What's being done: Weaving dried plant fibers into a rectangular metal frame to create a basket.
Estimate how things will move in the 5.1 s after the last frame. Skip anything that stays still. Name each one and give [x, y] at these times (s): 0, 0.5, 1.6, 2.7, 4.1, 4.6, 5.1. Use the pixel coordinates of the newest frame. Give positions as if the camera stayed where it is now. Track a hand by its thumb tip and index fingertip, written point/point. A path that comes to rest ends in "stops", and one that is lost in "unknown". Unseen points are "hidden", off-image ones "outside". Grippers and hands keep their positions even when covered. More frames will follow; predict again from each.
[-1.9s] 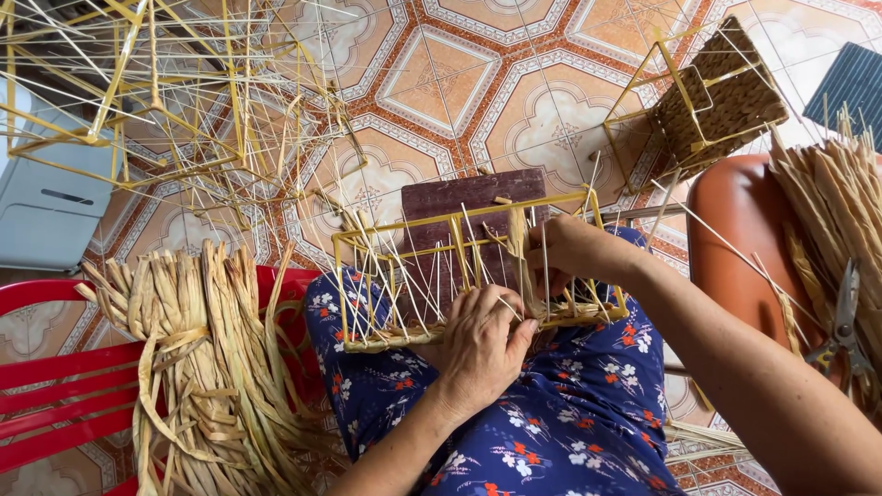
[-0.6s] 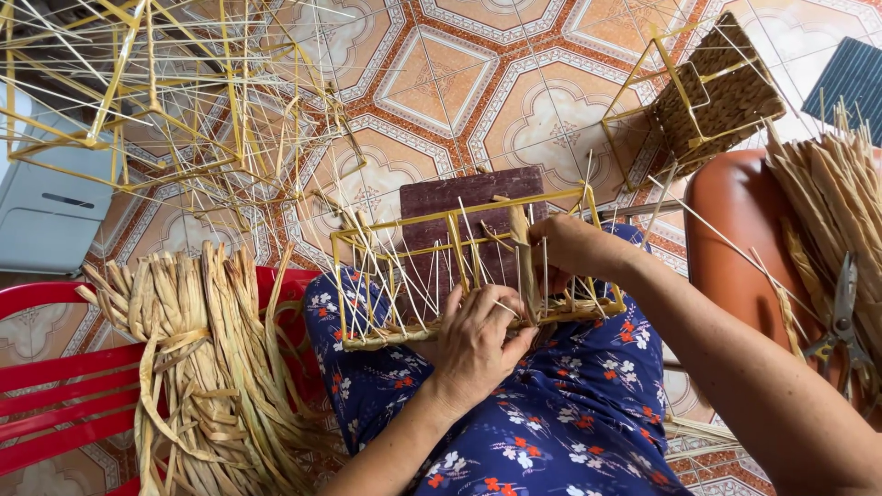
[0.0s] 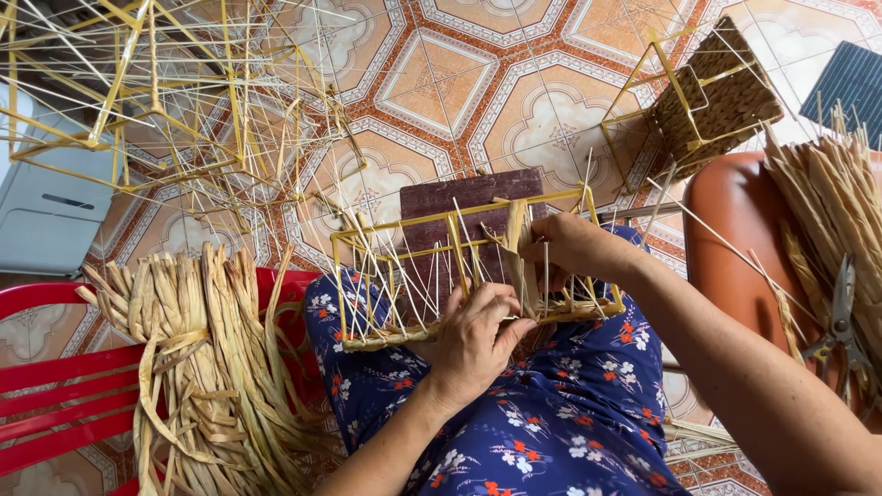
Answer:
dried plant fiber strip: [514, 248] [520, 267] [654, 406] [549, 111] [544, 242] [541, 277] [565, 354]
left hand: [535, 326]/[517, 316] [534, 315]/[517, 315] [530, 315]/[513, 316] [536, 320]/[518, 289] [547, 315]/[535, 303] [531, 303]/[528, 309] [530, 301]/[519, 306]
right hand: [525, 255]/[526, 261] [621, 269]/[623, 233] [632, 404]/[615, 396] [559, 61]/[539, 57] [539, 207]/[534, 213] [633, 236]/[635, 199] [608, 421]/[608, 407]

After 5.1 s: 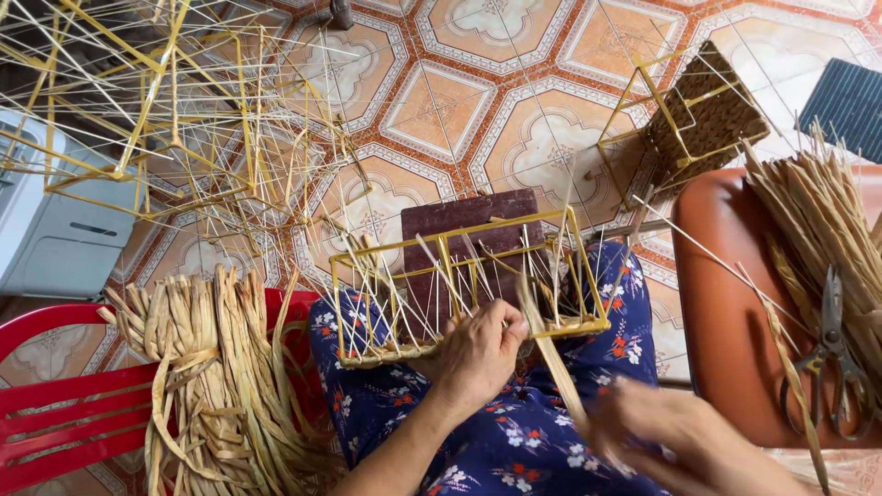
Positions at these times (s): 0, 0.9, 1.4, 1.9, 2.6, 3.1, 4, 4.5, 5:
dried plant fiber strip: [558, 372] [584, 423] [559, 172] [516, 195] [507, 209] [579, 156] [550, 265] [544, 299] [550, 334]
left hand: [527, 321]/[516, 325] [536, 322]/[535, 324] [519, 350]/[504, 330] [537, 308]/[520, 311] [530, 302]/[519, 308] [540, 336]/[527, 316] [545, 334]/[525, 296] [545, 325]/[534, 317] [544, 318]/[529, 316]
right hand: [600, 438]/[600, 424] [598, 433]/[587, 422] [548, 203]/[540, 192] [614, 174]/[597, 168] [557, 284]/[531, 271] [556, 150]/[554, 134] [542, 226]/[546, 241] [567, 290]/[559, 272] [594, 389]/[592, 380]

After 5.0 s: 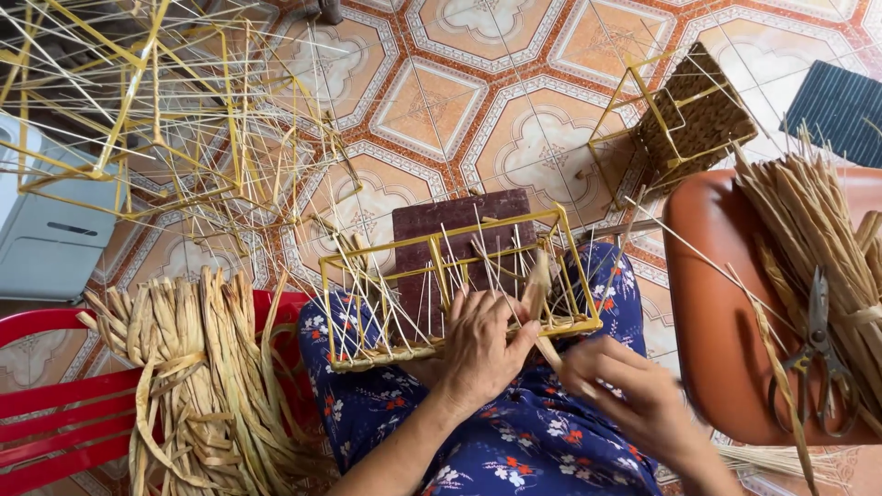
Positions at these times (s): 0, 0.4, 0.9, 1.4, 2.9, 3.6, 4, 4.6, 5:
dried plant fiber strip: [543, 338] [590, 408] [688, 327] [549, 200] [568, 238] [546, 270] [559, 291] [547, 307] [597, 375]
left hand: [536, 321]/[521, 318] [536, 320]/[521, 321] [555, 343]/[542, 325] [544, 305]/[536, 308] [563, 333]/[542, 325] [537, 331]/[530, 315] [544, 317]/[534, 318] [538, 309]/[481, 240] [542, 312]/[526, 308]
right hand: [588, 393]/[586, 384] [584, 380]/[563, 356] [625, 334]/[610, 326] [573, 290]/[551, 271] [581, 195]/[576, 203] [560, 227]/[561, 235] [624, 303]/[616, 286] [568, 364]/[563, 346] [672, 443]/[653, 422]

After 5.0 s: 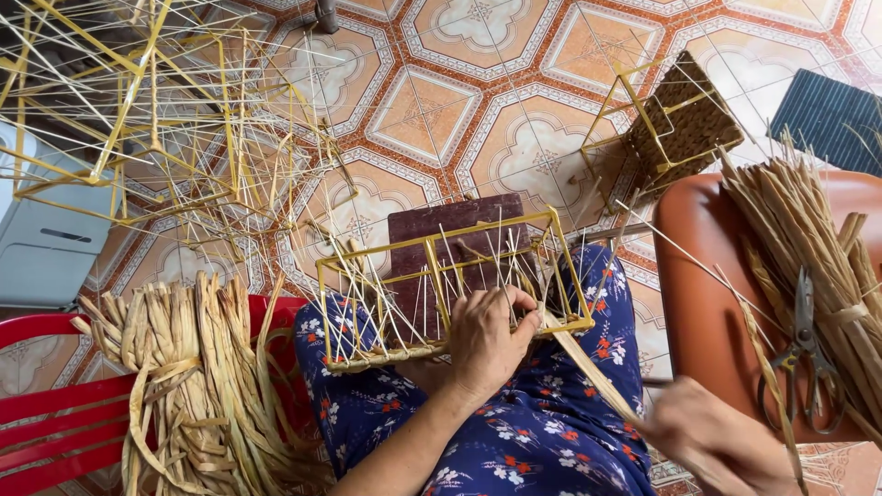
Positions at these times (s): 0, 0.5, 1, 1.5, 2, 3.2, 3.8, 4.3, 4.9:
dried plant fiber strip: [595, 375] [607, 412] [594, 407] [595, 360] [616, 192] [600, 230] [569, 248] [561, 251] [554, 276]
left hand: [541, 315]/[525, 311] [555, 329]/[556, 322] [552, 344]/[552, 327] [555, 321]/[543, 317] [553, 308]/[547, 312] [558, 329]/[539, 282] [563, 332]/[547, 315] [557, 329]/[542, 304] [551, 330]/[540, 302]
right hand: [669, 441]/[650, 422] [589, 372]/[581, 359] [575, 369]/[553, 389] [581, 346]/[573, 343] [591, 288]/[561, 259] [589, 218]/[574, 228] [576, 249]/[570, 243] [567, 250]/[556, 243] [557, 253]/[556, 256]

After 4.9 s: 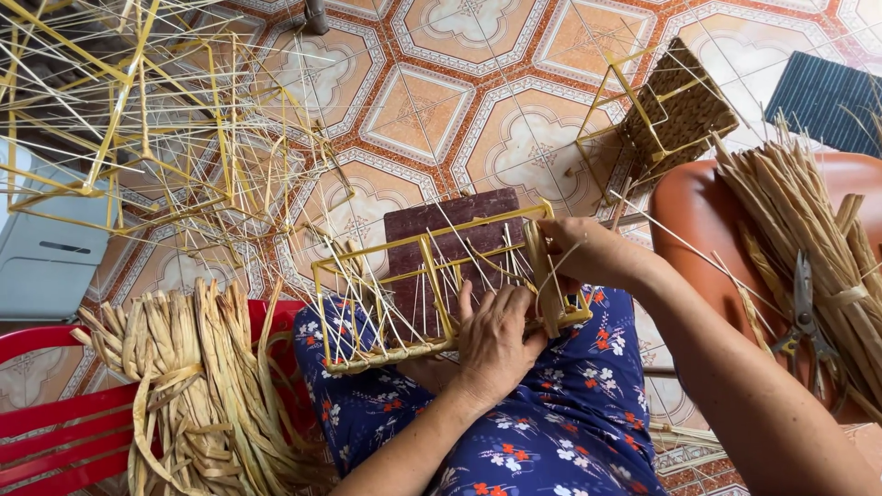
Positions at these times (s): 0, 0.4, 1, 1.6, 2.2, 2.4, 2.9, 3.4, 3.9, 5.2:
dried plant fiber strip: [543, 276] [552, 283] [556, 291] [595, 404] [703, 329] [562, 290] [538, 222] [593, 255] [569, 256] [589, 360]
left hand: [541, 330]/[529, 303] [551, 324]/[542, 319] [547, 317]/[537, 317] [550, 315]/[532, 322] [541, 360]/[532, 339] [571, 335]/[550, 309] [556, 298]/[553, 294] [574, 330]/[559, 318] [570, 323]/[550, 314] [561, 316]/[546, 320]
right hand: [545, 252]/[544, 255] [579, 291]/[572, 248] [568, 357]/[559, 345] [607, 379]/[582, 353] [599, 349]/[597, 331] [563, 312]/[558, 294] [572, 273]/[554, 256] [593, 234]/[587, 220] [567, 237]/[564, 246] [633, 425]/[620, 409]

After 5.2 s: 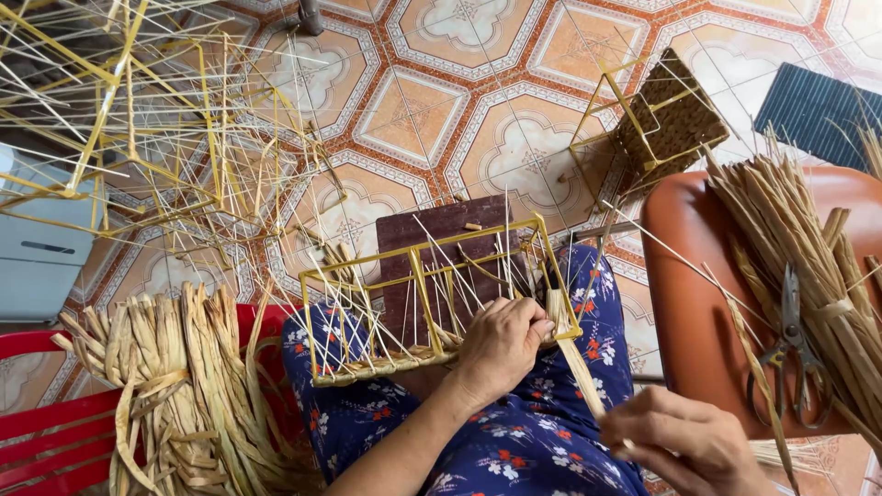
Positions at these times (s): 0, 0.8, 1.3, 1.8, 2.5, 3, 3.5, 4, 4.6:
dried plant fiber strip: [579, 369] [616, 407] [562, 272] [585, 278] [555, 284] [548, 288] [550, 292] [660, 327] [622, 241]
left hand: [552, 324]/[538, 328] [561, 329]/[559, 331] [565, 319]/[557, 321] [568, 334]/[552, 324] [563, 333]/[542, 304] [553, 339]/[544, 313] [563, 324]/[546, 324] [560, 322]/[541, 329] [566, 336]/[560, 325]
right hand: [622, 435]/[609, 420] [612, 401]/[618, 426] [586, 283]/[560, 262] [581, 267]/[570, 247] [554, 269]/[541, 259] [555, 284]/[543, 277] [580, 346]/[579, 355] [630, 375]/[621, 334] [590, 265]/[574, 271]

